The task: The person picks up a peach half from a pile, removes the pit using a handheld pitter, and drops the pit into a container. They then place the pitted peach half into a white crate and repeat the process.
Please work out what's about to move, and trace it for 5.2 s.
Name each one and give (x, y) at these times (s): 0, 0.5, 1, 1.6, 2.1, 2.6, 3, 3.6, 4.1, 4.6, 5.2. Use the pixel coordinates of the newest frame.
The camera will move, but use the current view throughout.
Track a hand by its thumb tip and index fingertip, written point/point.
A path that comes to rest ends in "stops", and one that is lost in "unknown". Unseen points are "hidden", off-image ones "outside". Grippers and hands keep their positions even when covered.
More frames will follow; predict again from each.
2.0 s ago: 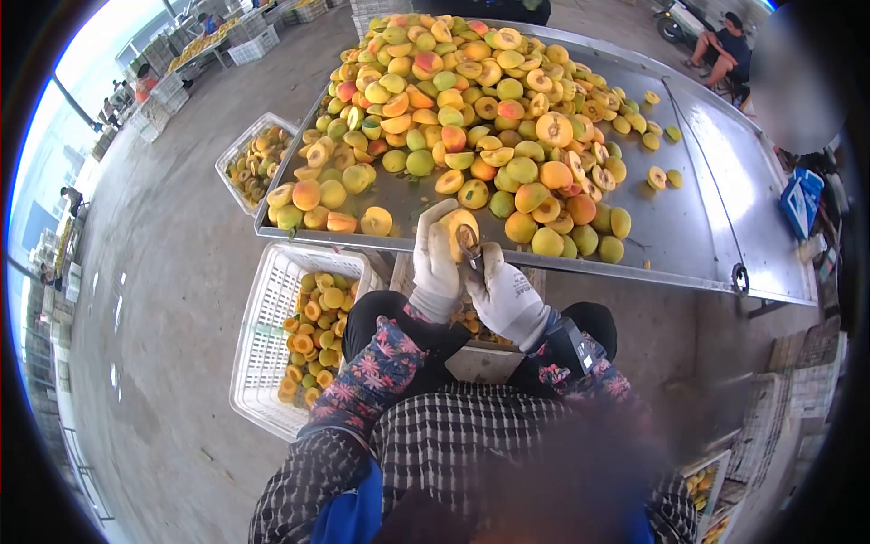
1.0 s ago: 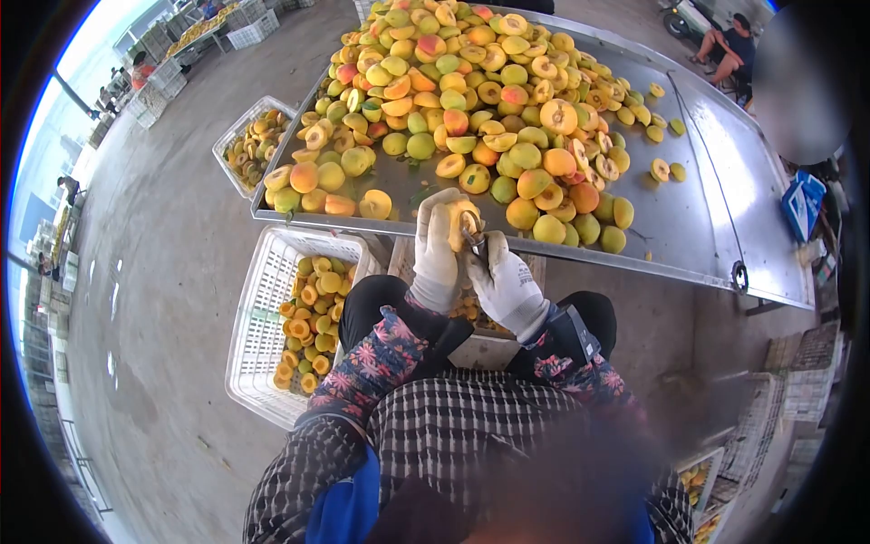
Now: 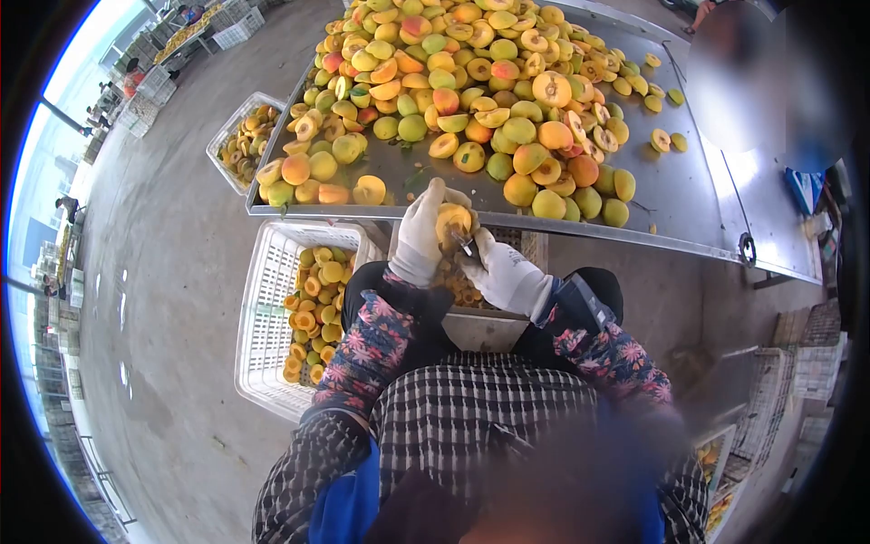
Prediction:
metal handheld pitter: (465, 246) (472, 244) (464, 245) (478, 265) (499, 269) (504, 272) (506, 233) (489, 222) (488, 227) (483, 237) (484, 240)
yellow peach half: (469, 156) (469, 156) (469, 156) (469, 156) (469, 156) (459, 150) (447, 191) (475, 203) (473, 204) (472, 213) (472, 220)
peach pit with flesh: hidden hidden hidden (465, 241) (492, 255) (497, 258) hidden hidden hidden hidden hidden
left hand: (429, 183)/(463, 199) (446, 182)/(465, 199) (448, 186)/(467, 205) (417, 182)/(441, 195) (443, 158)/(446, 140) (463, 142)/(464, 137) (416, 164)/(449, 168) (458, 193)/(476, 180) (455, 194)/(466, 174) (449, 190)/(471, 187) (454, 188)/(473, 197)
right hand: (465, 264)/(469, 241) (470, 267)/(470, 250) (460, 261)/(461, 262) (490, 256)/(473, 278) (502, 282)/(508, 255) (508, 283)/(510, 248) (505, 253)/(511, 214) (481, 234)/(485, 213) (479, 246)/(489, 227) (475, 254)/(478, 235) (483, 262)/(488, 236)

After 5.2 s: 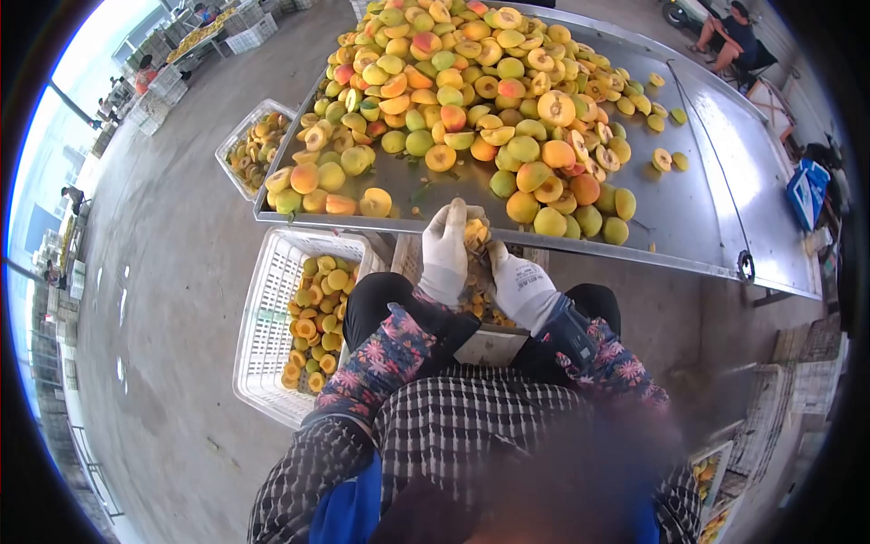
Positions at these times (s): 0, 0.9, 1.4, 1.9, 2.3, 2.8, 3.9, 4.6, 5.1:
metal handheld pitter: (485, 254) (482, 264) (482, 263) (484, 264) (482, 263) (505, 275) (491, 218) (475, 260) (473, 267)
yellow peach half: (474, 235) (480, 249) (478, 246) (480, 246) (484, 240) (403, 227) hidden hidden hidden
yellow peach half: (440, 158) (440, 158) (440, 158) (440, 158) (440, 158) (440, 158) (445, 190) (461, 234) (468, 244)
left hand: (458, 203)/(476, 212) (483, 212)/(490, 238) (472, 203)/(489, 232) (469, 201)/(486, 226) (462, 194)/(481, 214) (387, 192)/(398, 200) (437, 165)/(443, 153) (452, 187)/(478, 211) (454, 197)/(483, 228)
right hand: (485, 276)/(490, 251) (478, 276)/(473, 283) (475, 272)/(475, 285) (479, 272)/(471, 285) (476, 280)/(480, 276) (509, 292)/(511, 265) (490, 246)/(496, 217) (484, 279)/(484, 251) (475, 286)/(476, 266)

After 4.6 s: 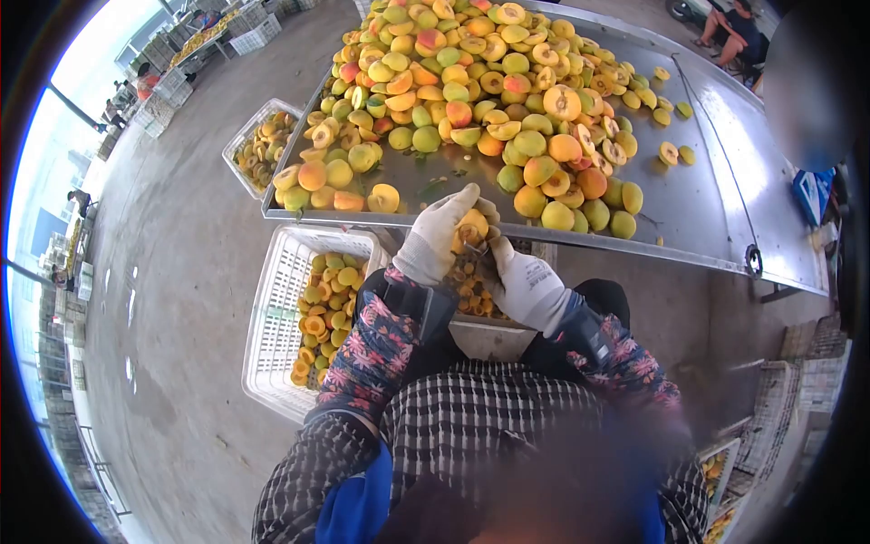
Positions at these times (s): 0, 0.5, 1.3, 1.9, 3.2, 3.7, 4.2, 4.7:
metal handheld pitter: (483, 254) (481, 261) (514, 295) (498, 287) (488, 254) (493, 258) (502, 250) (509, 253)
yellow-green peach half: (363, 158) (363, 158) (363, 158) (373, 135) (479, 232) (481, 235) (491, 224) (490, 227)
left hand: (459, 181)/(485, 205) (461, 191)/(490, 222) (347, 212)/(327, 195) (380, 141)/(378, 124) (445, 194)/(490, 212) (453, 195)/(492, 218) (476, 211)/(493, 202) (468, 204)/(459, 170)
right hand: (492, 273)/(492, 245) (484, 280)/(484, 260) (518, 309)/(523, 291) (503, 303)/(510, 289) (487, 281)/(497, 250) (492, 277)/(496, 258) (502, 263)/(508, 244) (509, 263)/(517, 242)

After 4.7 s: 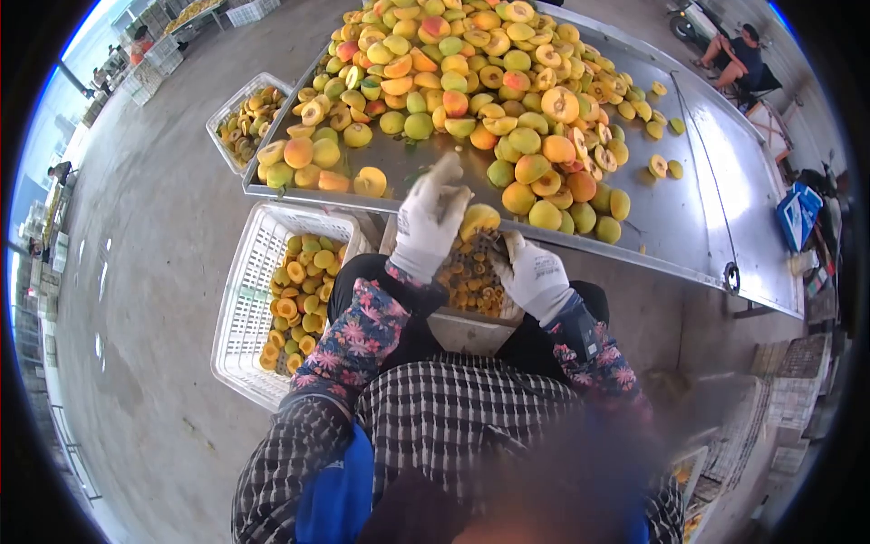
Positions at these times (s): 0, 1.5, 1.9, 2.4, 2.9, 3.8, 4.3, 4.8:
metal handheld pitter: (498, 248) (487, 248) (509, 242) (497, 271) (488, 278) (480, 230) (469, 213) (478, 235)
yellow-green peach half: (480, 220) (480, 227) (445, 206) (333, 198) hidden hidden hidden hidden
yellow peach half: hidden hidden hidden hidden hidden (403, 137) (454, 194) (466, 213)
left hand: (463, 195)/(458, 159) (454, 179)/(473, 203) (408, 167)/(435, 177) (329, 174)/(329, 170) (371, 127)/(374, 114) (380, 119)/(414, 115) (436, 167)/(471, 168) (439, 175)/(475, 185)
right hand: (496, 258)/(506, 237) (481, 263)/(472, 259) (501, 259)/(496, 254) (506, 289)/(498, 255) (494, 294)/(494, 262) (482, 254)/(485, 219) (471, 241)/(486, 225) (479, 258)/(483, 229)

